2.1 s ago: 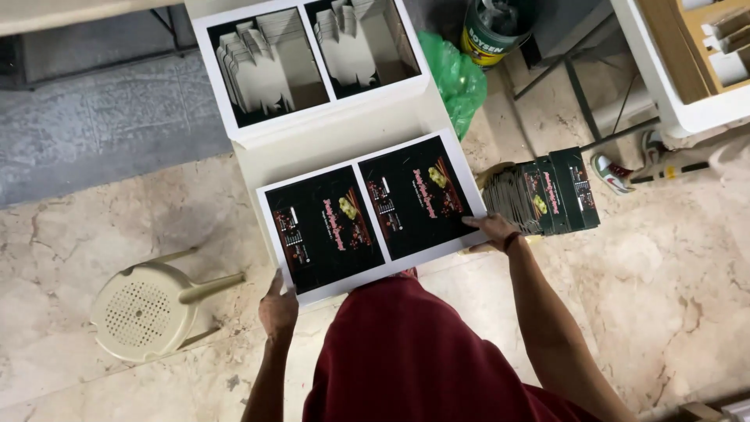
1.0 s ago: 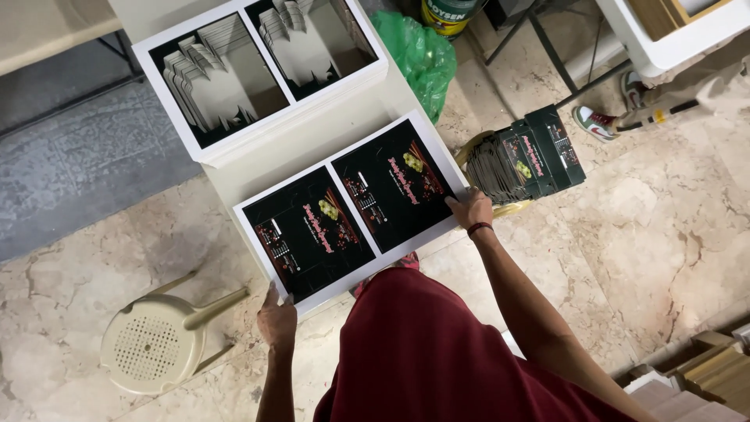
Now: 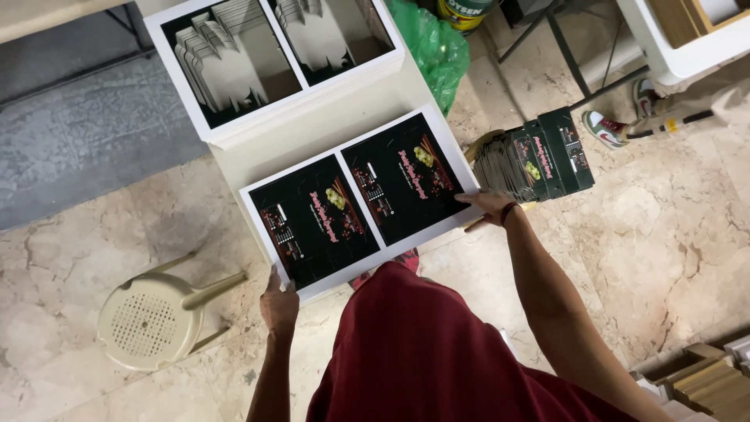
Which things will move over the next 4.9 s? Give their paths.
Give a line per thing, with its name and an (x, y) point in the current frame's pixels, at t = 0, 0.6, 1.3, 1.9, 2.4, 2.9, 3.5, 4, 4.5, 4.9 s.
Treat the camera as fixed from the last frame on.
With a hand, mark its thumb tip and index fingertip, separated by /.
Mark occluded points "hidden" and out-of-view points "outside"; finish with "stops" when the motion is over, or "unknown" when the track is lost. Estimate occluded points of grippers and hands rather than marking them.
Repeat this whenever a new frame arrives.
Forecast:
white-bordered printed die-cut sheets: (362, 202) (367, 205) (374, 216) (377, 229) (379, 213) (365, 221) (364, 217) (364, 208) (363, 219) (367, 221)
left hand: (292, 281)/(277, 264) (289, 280)/(272, 269) (300, 311)/(290, 299) (307, 319)/(292, 303) (300, 331)/(286, 306) (357, 251)/(317, 240) (441, 206)/(403, 170) (431, 213)/(405, 169) (442, 212)/(433, 172) (445, 212)/(436, 176)
right hand: (457, 192)/(470, 191) (465, 224)/(460, 224) (476, 217)/(480, 220) (470, 225)/(468, 225) (509, 232)/(496, 229) (458, 215)/(461, 215) (449, 217)/(464, 223) (440, 220)/(461, 216) (428, 173)/(448, 168) (424, 147)/(432, 151)

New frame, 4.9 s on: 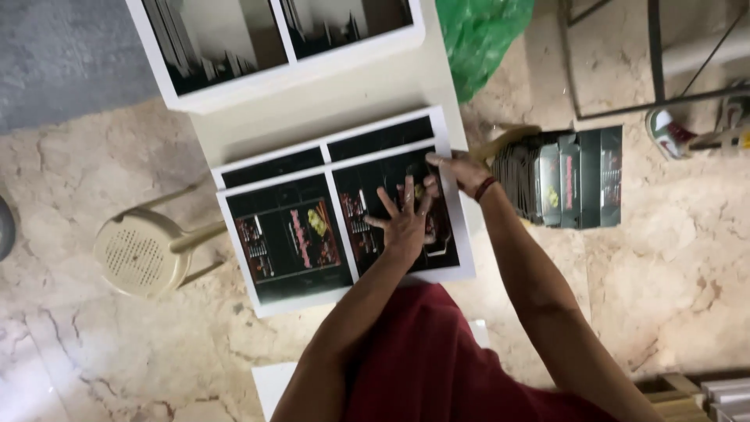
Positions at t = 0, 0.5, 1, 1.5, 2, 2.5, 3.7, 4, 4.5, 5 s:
left hand: (430, 231)/(430, 188) (434, 227)/(429, 184) (431, 229)/(427, 185) (373, 229)/(411, 211) (373, 245)/(422, 210) (390, 255)/(429, 222) (415, 239)/(439, 203) (416, 241)/(442, 205) (413, 236)/(440, 202) (305, 192)/(294, 163)
right hand: (421, 154)/(433, 154) (412, 152)/(418, 160) (423, 161)/(431, 157) (433, 278)/(427, 280) (363, 279)/(355, 270) (405, 253)/(400, 258) (412, 241)/(407, 247) (420, 248)/(410, 252) (423, 250)/(418, 254) (357, 283)/(367, 282)

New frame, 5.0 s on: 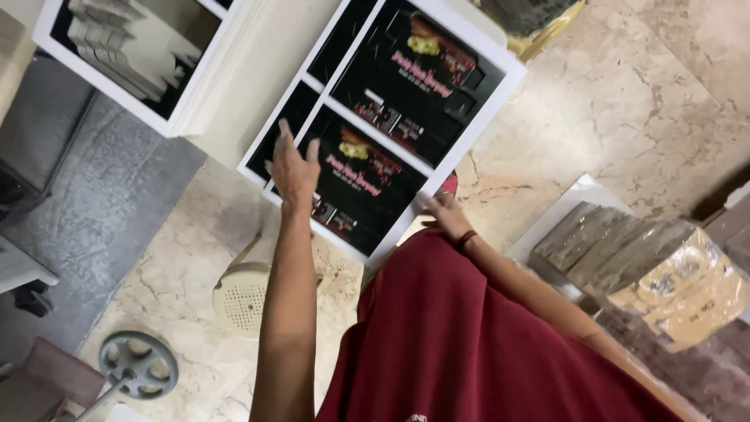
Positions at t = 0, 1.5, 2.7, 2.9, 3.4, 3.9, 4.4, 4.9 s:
white-bordered printed die-cut sheets: (375, 136) (376, 138) (372, 139) (374, 139) (375, 144) (367, 139) (378, 135) (398, 164)
left hand: (319, 136)/(291, 116) (378, 220)/(371, 175) (396, 199)/(362, 153) (398, 199)/(364, 152) (396, 201)/(375, 152) (370, 210)/(397, 180) (350, 177)/(370, 170) (373, 118)/(355, 106)
right hand: (421, 186)/(434, 188) (397, 216)/(400, 226) (395, 215)/(399, 227) (397, 203)/(405, 206) (389, 207)/(393, 212) (397, 195)/(401, 197) (407, 187)/(410, 203) (445, 173)/(441, 175)

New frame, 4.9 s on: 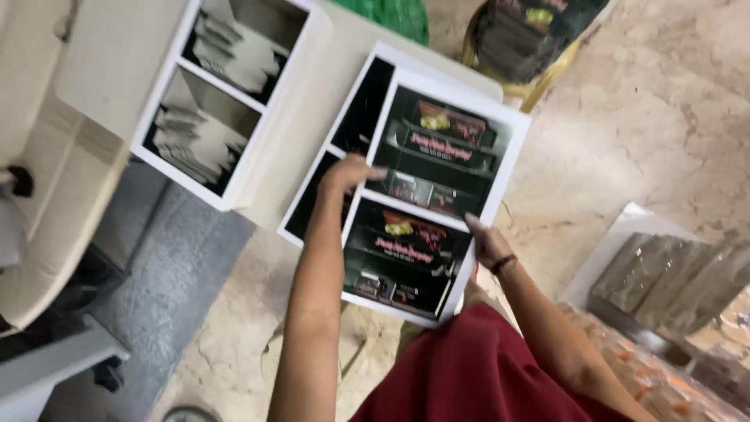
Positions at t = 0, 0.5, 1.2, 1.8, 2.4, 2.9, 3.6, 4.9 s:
white-bordered printed die-cut sheets: (414, 211) (428, 199) (391, 193) (378, 189) (375, 187) (387, 195) (387, 189) (392, 189)
left hand: (384, 173)/(369, 165) (365, 214)/(360, 204) (424, 260)/(444, 249) (464, 134)/(408, 127) (443, 153)/(413, 122) (452, 181)/(445, 126) (433, 182)/(465, 148) (432, 172)/(443, 141)
right hand: (460, 215)/(458, 217) (483, 162)/(491, 160) (468, 123)/(491, 117) (474, 139)/(486, 137) (488, 113)/(504, 136) (461, 184)/(471, 200) (447, 170)/(456, 187) (463, 159)/(472, 167)

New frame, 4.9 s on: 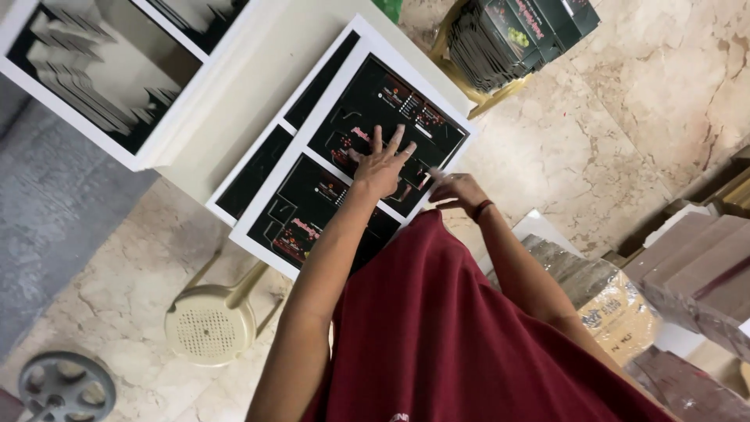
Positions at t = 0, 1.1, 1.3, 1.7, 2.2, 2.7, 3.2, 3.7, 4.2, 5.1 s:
white-bordered printed die-cut sheets: (353, 184) (363, 174) (366, 171) (365, 175) (337, 195) (350, 180) (352, 177) (356, 166) stops
black printed box cutouts: hidden (384, 124) (433, 111) outside (540, 10) stops
left hand: (397, 177)/(414, 146) (450, 197)/(442, 183) (453, 191)/(440, 179) (453, 170)/(424, 147) (362, 289)/(327, 279) (312, 293)/(300, 292) (351, 246)/(301, 236) (360, 234)/(324, 214) (359, 251)/(362, 206) (338, 250)/(329, 222)
right hand: (430, 171)/(434, 177) (438, 116)/(432, 127) (498, 89)/(490, 99) outside (608, 76)/(589, 91) (410, 201)/(406, 192) (376, 237)/(384, 238) (386, 212)/(393, 223) (360, 253)/(368, 265) (361, 255)/(369, 268)

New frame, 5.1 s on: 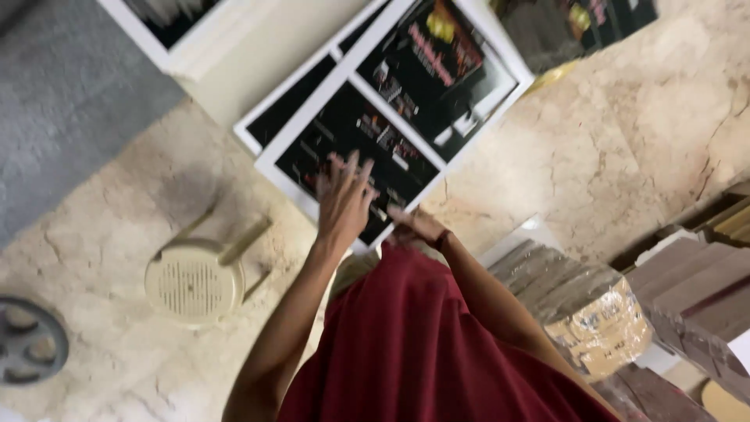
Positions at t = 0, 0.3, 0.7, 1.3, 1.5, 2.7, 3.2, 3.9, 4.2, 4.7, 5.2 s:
white-bordered printed die-cut sheets: (396, 121) (396, 123) (388, 124) (413, 106) (394, 72) outside outside stops
black printed box cutouts: hidden hidden hidden (354, 165) (354, 165) (354, 165) (354, 165) (383, 163) (428, 137) outside outside
left hand: (370, 196)/(367, 163) (352, 232)/(305, 225) (341, 210)/(306, 223) (327, 202)/(288, 208) (303, 182)/(258, 191) (194, 52)/outside (226, 89)/(164, 72) (349, 185)/(325, 181) (408, 160)/(382, 145) (611, 6)/outside (510, 115)/(497, 98)
right hand: (388, 210)/(391, 229) (505, 129)/(508, 140) (484, 76)/(495, 61) (526, 27)/(535, 8) outside outside outside (420, 137)/(417, 121) (484, 119)/(484, 104) outside (602, 67)/(607, 67)

